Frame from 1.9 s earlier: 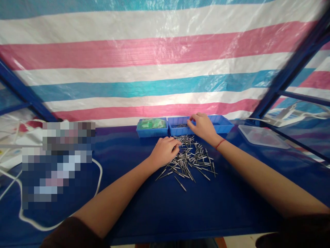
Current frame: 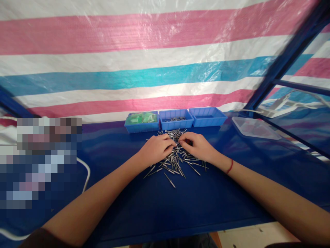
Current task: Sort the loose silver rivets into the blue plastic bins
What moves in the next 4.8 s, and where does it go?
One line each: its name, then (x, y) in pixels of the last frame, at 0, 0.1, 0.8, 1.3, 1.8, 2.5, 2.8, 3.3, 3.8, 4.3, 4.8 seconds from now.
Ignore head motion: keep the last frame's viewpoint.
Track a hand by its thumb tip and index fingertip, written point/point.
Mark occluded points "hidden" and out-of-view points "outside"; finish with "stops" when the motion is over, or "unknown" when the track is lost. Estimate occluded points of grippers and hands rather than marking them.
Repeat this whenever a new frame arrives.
silver rivet: hidden hidden hidden hidden (177, 139) (177, 138) (178, 137) (181, 112) hidden hidden hidden
left hand: (173, 147)/(176, 147) (174, 147)/(177, 147) (175, 148)/(176, 148) (171, 145)/(172, 147) (175, 141)/(175, 143) (175, 141)/(175, 141) (175, 139)/(175, 139) (166, 137)/(170, 136) (171, 151)/(174, 152) (173, 152)/(175, 151) (172, 145)/(172, 148)
right hand: (182, 142)/(180, 146) (181, 143)/(180, 146) (182, 146)/(178, 148) (182, 145)/(178, 146) (178, 139)/(177, 141) (179, 139)/(179, 138) (179, 139)/(177, 138) (184, 114)/(183, 118) (184, 135)/(181, 133) (185, 138)/(181, 139) (183, 139)/(180, 141)

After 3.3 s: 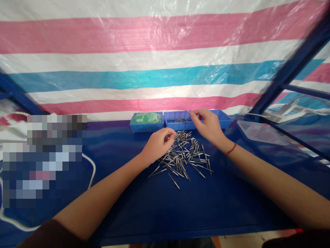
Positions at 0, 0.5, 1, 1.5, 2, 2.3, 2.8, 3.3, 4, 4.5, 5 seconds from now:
silver rivet: hidden hidden hidden hidden (183, 141) (184, 141) (185, 138) (185, 140) (179, 114) hidden hidden
left hand: (173, 137)/(176, 136) (177, 152)/(179, 152) (179, 152)/(180, 152) (178, 146)/(177, 149) (183, 144)/(181, 143) (183, 143)/(182, 142) (181, 140)/(181, 140) (181, 140)/(183, 140) (168, 129)/(172, 129) (171, 150)/(176, 153) (177, 153)/(175, 153)
right hand: (191, 115)/(190, 119) (190, 136)/(187, 134) (190, 139)/(187, 140) (189, 141)/(186, 142) (184, 145)/(182, 148) (184, 144)/(182, 146) (189, 141)/(189, 140) (189, 142)/(189, 142) (182, 114)/(182, 117) (191, 136)/(188, 136) (189, 142)/(187, 144)

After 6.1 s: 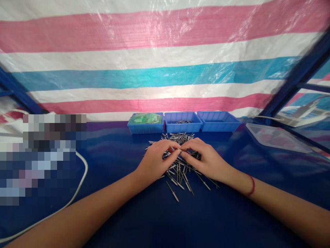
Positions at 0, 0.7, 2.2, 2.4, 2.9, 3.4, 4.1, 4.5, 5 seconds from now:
left hand: (177, 151)/(180, 149) (176, 149)/(178, 148) (167, 150)/(173, 152) (169, 158)/(175, 161) (175, 164)/(176, 166) (177, 161)/(175, 164) (174, 160)/(172, 163) (176, 161)/(175, 163) (176, 162)/(174, 165)
right hand: (183, 154)/(180, 154) (187, 150)/(186, 151) (198, 132)/(195, 130) (196, 136)/(194, 134) (195, 139)/(191, 138) (192, 143)/(188, 142) stops

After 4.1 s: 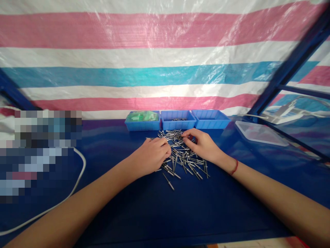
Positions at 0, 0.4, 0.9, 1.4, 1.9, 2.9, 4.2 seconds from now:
left hand: (169, 153)/(168, 156) (172, 154)/(170, 157) (171, 155)/(169, 158) (172, 155)/(171, 158) (171, 154)/(170, 158) (173, 145)/(176, 143) (165, 146)/(168, 142)
right hand: (185, 139)/(182, 138) (185, 139)/(182, 138) (185, 140)/(181, 138) (184, 140)/(181, 139) (184, 140)/(181, 139) (177, 148)/(174, 148) (183, 113)/(186, 116)

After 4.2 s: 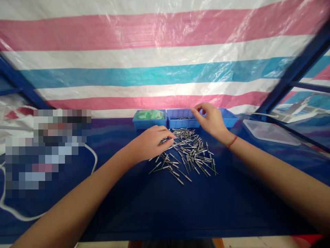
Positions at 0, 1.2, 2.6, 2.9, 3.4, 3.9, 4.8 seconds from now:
left hand: (174, 143)/(176, 139) (187, 161)/(182, 143) (182, 142)/(182, 142) (180, 141)/(181, 139) (179, 140)/(182, 140) (175, 137)/(178, 133) (191, 131)/(188, 134)
right hand: (191, 111)/(193, 114) (193, 138)/(190, 139) (187, 138)/(187, 142) (187, 139)/(186, 139) (188, 142)/(187, 139) (189, 107)/(190, 111) (201, 129)/(198, 130)

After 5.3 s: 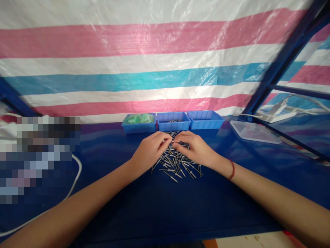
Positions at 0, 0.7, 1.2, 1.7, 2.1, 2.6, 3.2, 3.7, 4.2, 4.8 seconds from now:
silver rivet: (172, 141) (170, 139) (171, 140) (172, 145) (178, 115) hidden hidden hidden hidden hidden
left hand: (170, 141)/(172, 141) (167, 142)/(169, 140) (167, 143)/(168, 142) (168, 146)/(172, 148) (162, 139)/(166, 136) (171, 139)/(174, 141) (174, 136)/(176, 140) (175, 137)/(177, 139) (172, 140)/(173, 140) (172, 144)/(172, 144)
right hand: (174, 144)/(172, 147) (172, 143)/(170, 144) (174, 140)/(174, 139) (175, 149)/(175, 149) (180, 116)/(183, 121) (186, 128)/(185, 130) (188, 132)/(185, 132) (186, 134)/(183, 135) (172, 140)/(175, 142) (174, 142)/(173, 142)

